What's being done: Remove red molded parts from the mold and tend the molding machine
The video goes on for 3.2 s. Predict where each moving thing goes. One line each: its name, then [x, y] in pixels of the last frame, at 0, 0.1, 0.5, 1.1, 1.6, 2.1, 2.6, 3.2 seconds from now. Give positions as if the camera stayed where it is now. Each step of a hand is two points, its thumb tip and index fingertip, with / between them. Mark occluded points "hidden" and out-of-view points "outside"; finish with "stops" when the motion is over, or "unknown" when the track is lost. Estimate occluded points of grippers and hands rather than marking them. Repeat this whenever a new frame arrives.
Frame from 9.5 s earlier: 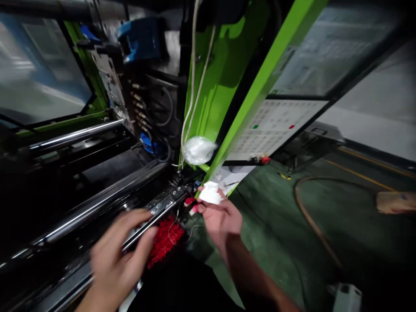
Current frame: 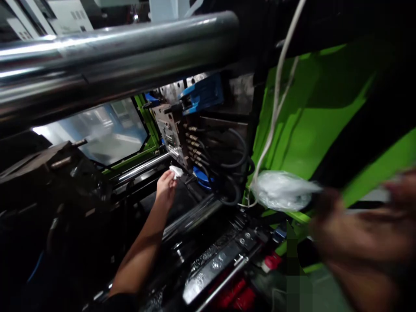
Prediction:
white wiping cloth: [176, 172] [178, 193] [117, 279] outside [111, 308] outside outside outside
left hand: [175, 168]/[174, 169] [175, 191]/[174, 189] [109, 279]/[120, 267] outside [100, 306]/[102, 301] [106, 311]/[104, 296] [114, 311]/[114, 304] outside

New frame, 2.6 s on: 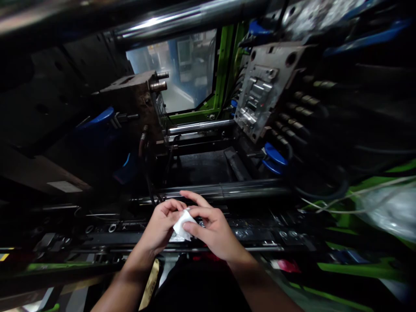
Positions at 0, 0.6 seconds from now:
white wiping cloth: [184, 224] [177, 218]
left hand: [185, 214]/[182, 211] [174, 215]/[173, 213]
right hand: [183, 223]/[181, 220] [178, 218]/[180, 209]

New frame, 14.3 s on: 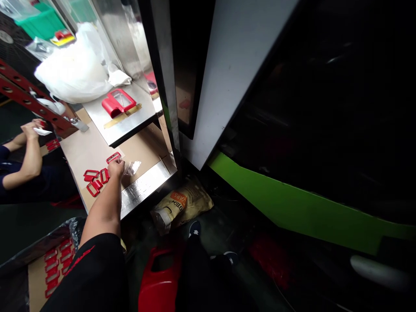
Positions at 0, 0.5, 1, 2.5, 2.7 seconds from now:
small clear plastic bag: [131, 169] [134, 169] [166, 196] hidden hidden
left hand: [128, 162]/[125, 164] [134, 166]/[132, 169] [168, 196]/[167, 196] unknown

